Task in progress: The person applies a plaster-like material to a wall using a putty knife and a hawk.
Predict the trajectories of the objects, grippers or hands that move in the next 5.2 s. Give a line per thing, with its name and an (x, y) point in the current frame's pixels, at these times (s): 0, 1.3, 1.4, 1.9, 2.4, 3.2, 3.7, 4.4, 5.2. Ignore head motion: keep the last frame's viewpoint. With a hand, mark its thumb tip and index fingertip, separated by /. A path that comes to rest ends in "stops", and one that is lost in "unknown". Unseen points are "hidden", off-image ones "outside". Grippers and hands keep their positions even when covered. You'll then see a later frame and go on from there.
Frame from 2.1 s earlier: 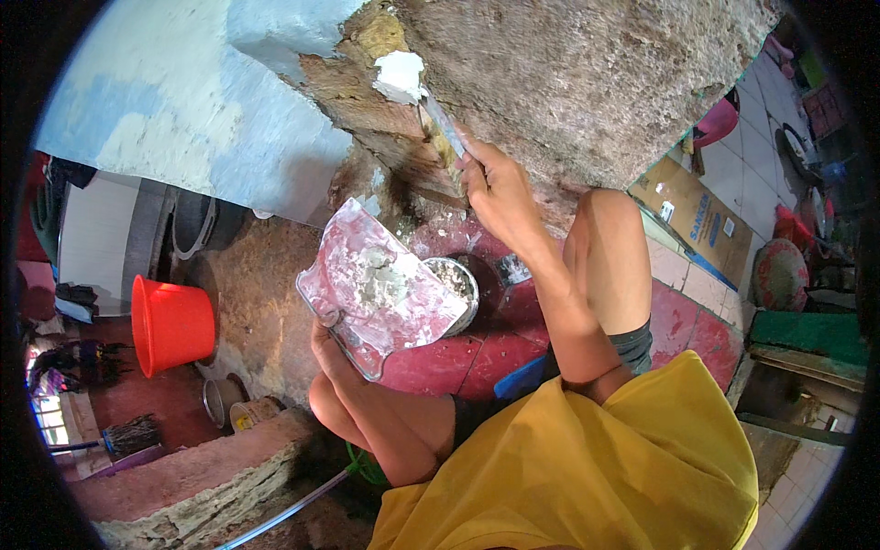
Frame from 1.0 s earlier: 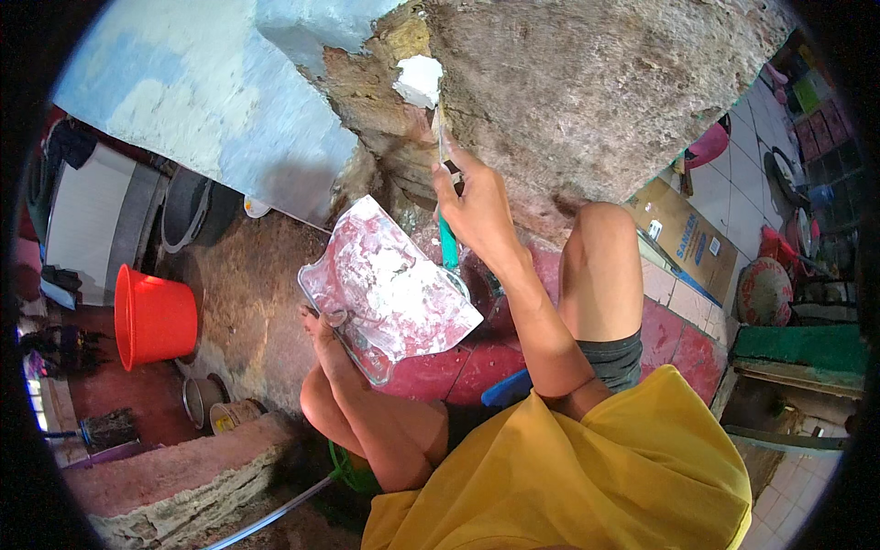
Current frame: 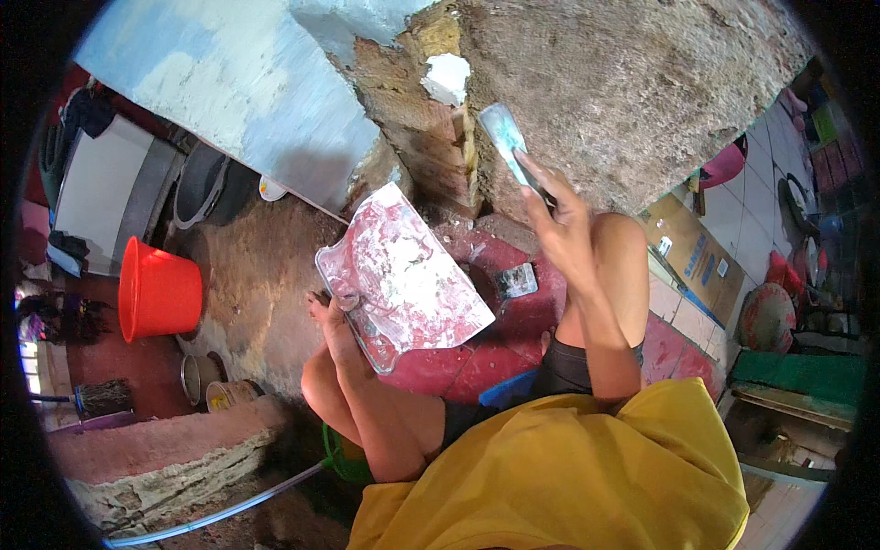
putty knife with teal handle: (524, 170) (479, 152) (480, 150) (479, 149) (488, 150) (498, 183) (516, 216) (351, 253) (400, 233)
pink plastic tray used as a hawk: (399, 279) (383, 286) (385, 286) (388, 284) hidden hidden hidden (268, 363) (311, 312)
left hand: (355, 300)/(348, 276) (338, 298)/(348, 277) stops
right hand: (527, 186)/(528, 149) (473, 165)/(486, 133) (473, 163)/(487, 130) (474, 159)/(487, 128) (485, 159)/(494, 129) (505, 186)/(494, 169) (525, 213)/(505, 207) (385, 267)/(376, 257) (410, 229)/(398, 236)

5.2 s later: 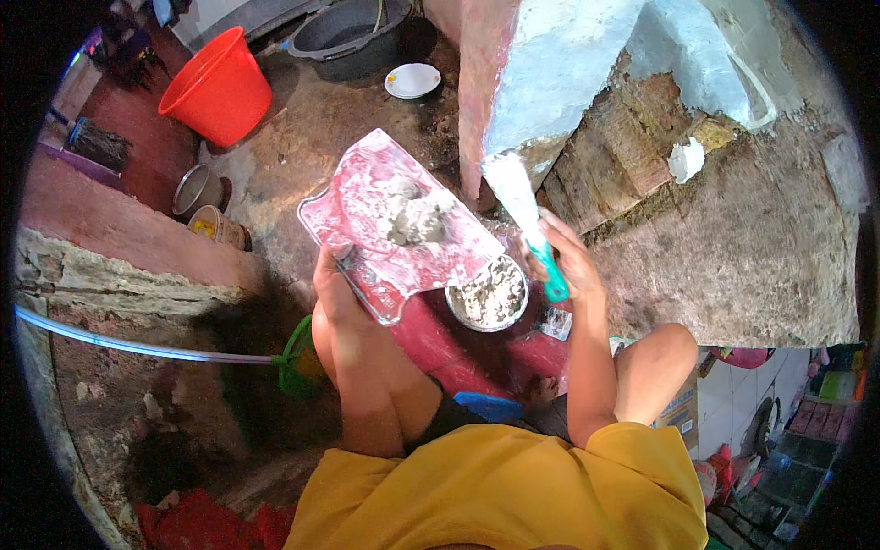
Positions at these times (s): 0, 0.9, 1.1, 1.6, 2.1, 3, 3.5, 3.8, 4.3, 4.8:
putty knife with teal handle: (525, 217) (582, 307) (591, 284) (662, 243) (650, 208) (644, 200) (643, 205) (645, 207) (650, 212) (646, 204)
pink plastic tray used as a hawk: (395, 223) (481, 235) (492, 251) (488, 228) (470, 222) (476, 224) (479, 225) (482, 228) (515, 251) (511, 253)
left hand: (339, 242)/(358, 211) (424, 246)/(443, 226) (420, 247)/(435, 227) (444, 222)/(460, 206) (434, 218)/(450, 205) (437, 222)/(454, 203) (440, 222)/(459, 206) (447, 218)/(462, 208) (484, 241)/(491, 232) (476, 238)/(491, 236)
right hand: (539, 221)/(520, 218) (600, 312)/(590, 286) (609, 301)/(599, 273) (661, 261)/(661, 239) (640, 230)/(648, 214) (635, 210)/(650, 194) (639, 209)/(651, 190) (640, 213)/(654, 190) (653, 218)/(659, 194) (641, 203)/(656, 189)

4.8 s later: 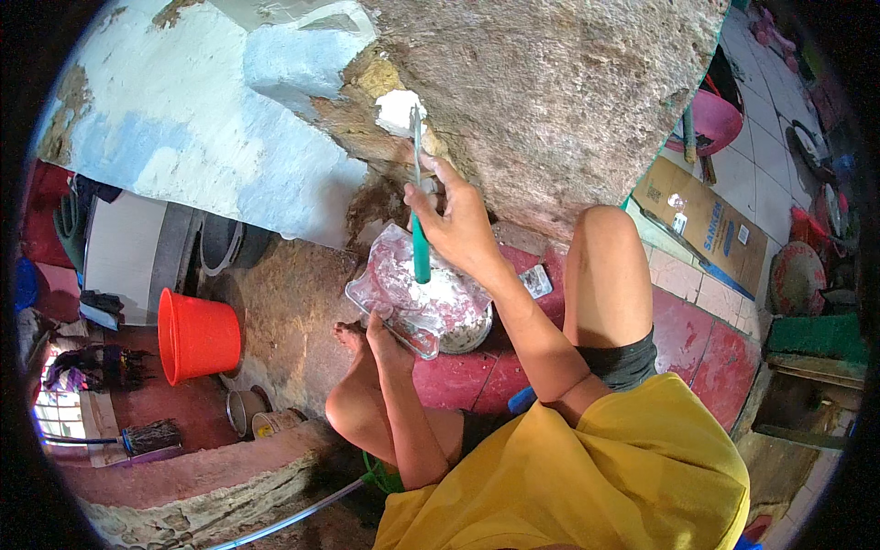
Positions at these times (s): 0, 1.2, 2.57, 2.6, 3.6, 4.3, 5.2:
putty knife with teal handle: (418, 181) (416, 194) (492, 214) (484, 209) (434, 181) (431, 168) (466, 187)
pink plastic tray used as a hawk: (415, 289) (442, 257) (372, 301) (375, 297) (379, 296) (384, 292) (387, 289)
left hand: (380, 306)/(393, 292) (404, 254)/(423, 240) (330, 327)/(337, 308) (332, 323)/(339, 305) (341, 323)/(337, 313) (340, 318)/(345, 303) (345, 311)/(352, 299)
right hand: (408, 191)/(419, 159) (410, 197)/(419, 161) (497, 223)/(485, 219) (491, 216)/(479, 213) (430, 184)/(422, 187) (439, 195)/(435, 159) (480, 215)/(468, 200)

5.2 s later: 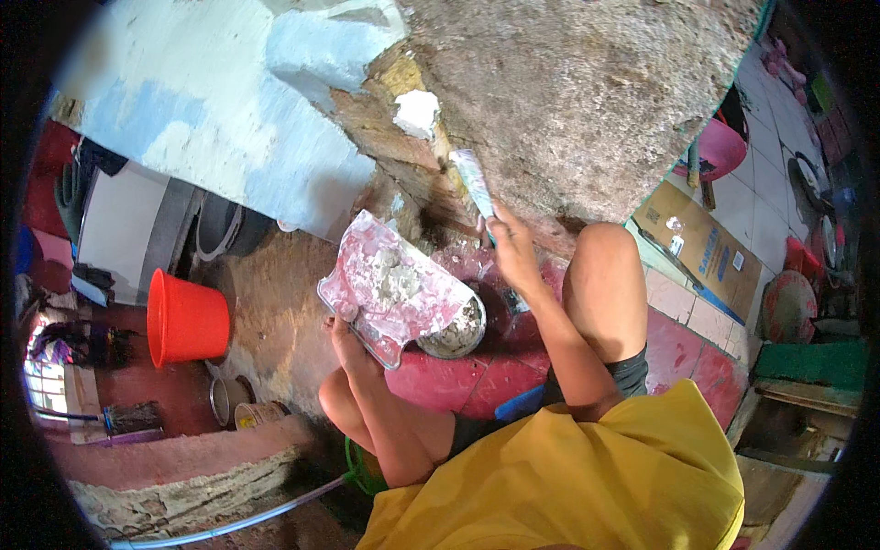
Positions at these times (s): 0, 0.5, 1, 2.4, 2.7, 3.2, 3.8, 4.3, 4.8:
putty knife with teal handle: (477, 192) (448, 264) (499, 267) (454, 302) (484, 287) (474, 262) (454, 295) (485, 210) (450, 182)
pink plastic tray used as a hawk: (389, 286) (399, 299) (365, 286) (402, 300) (398, 293) (390, 286) (401, 299) (370, 294) (366, 298)
left hand: (345, 304)/(353, 293) (351, 314)/(367, 293) (338, 318)/(346, 296) (374, 304)/(392, 289) (366, 300)/(386, 282) (357, 305)/(375, 282) (375, 304)/(390, 287) (336, 315)/(345, 293) (334, 314)/(345, 294)
right hand: (489, 221)/(478, 206) (488, 275)/(462, 260) (527, 286)/(509, 263) (477, 286)/(462, 285) (485, 273)/(499, 275) (480, 252)/(490, 256) (460, 284)/(461, 282) (494, 217)/(477, 200) (451, 197)/(445, 174)

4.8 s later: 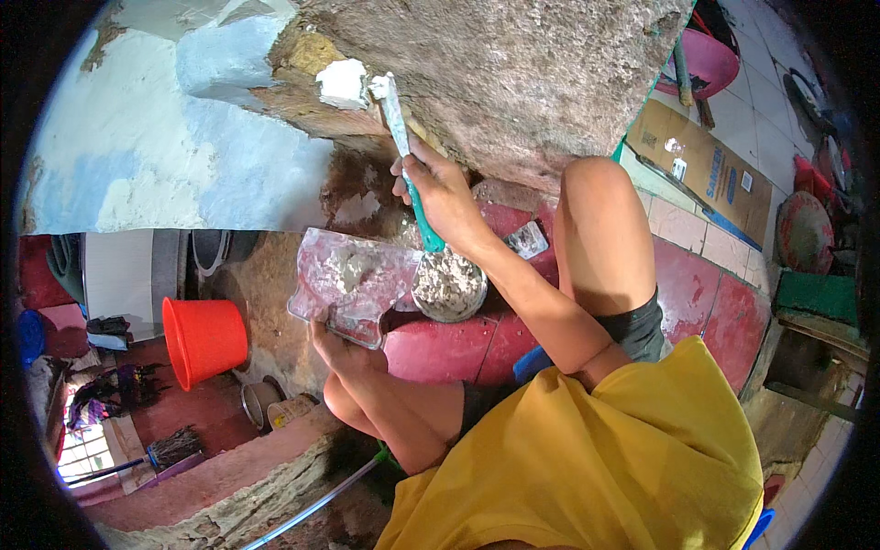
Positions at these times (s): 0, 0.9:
putty knife with teal handle: (401, 144) (381, 147)
right hand: (404, 161)/(396, 137) (377, 172)/(381, 134)

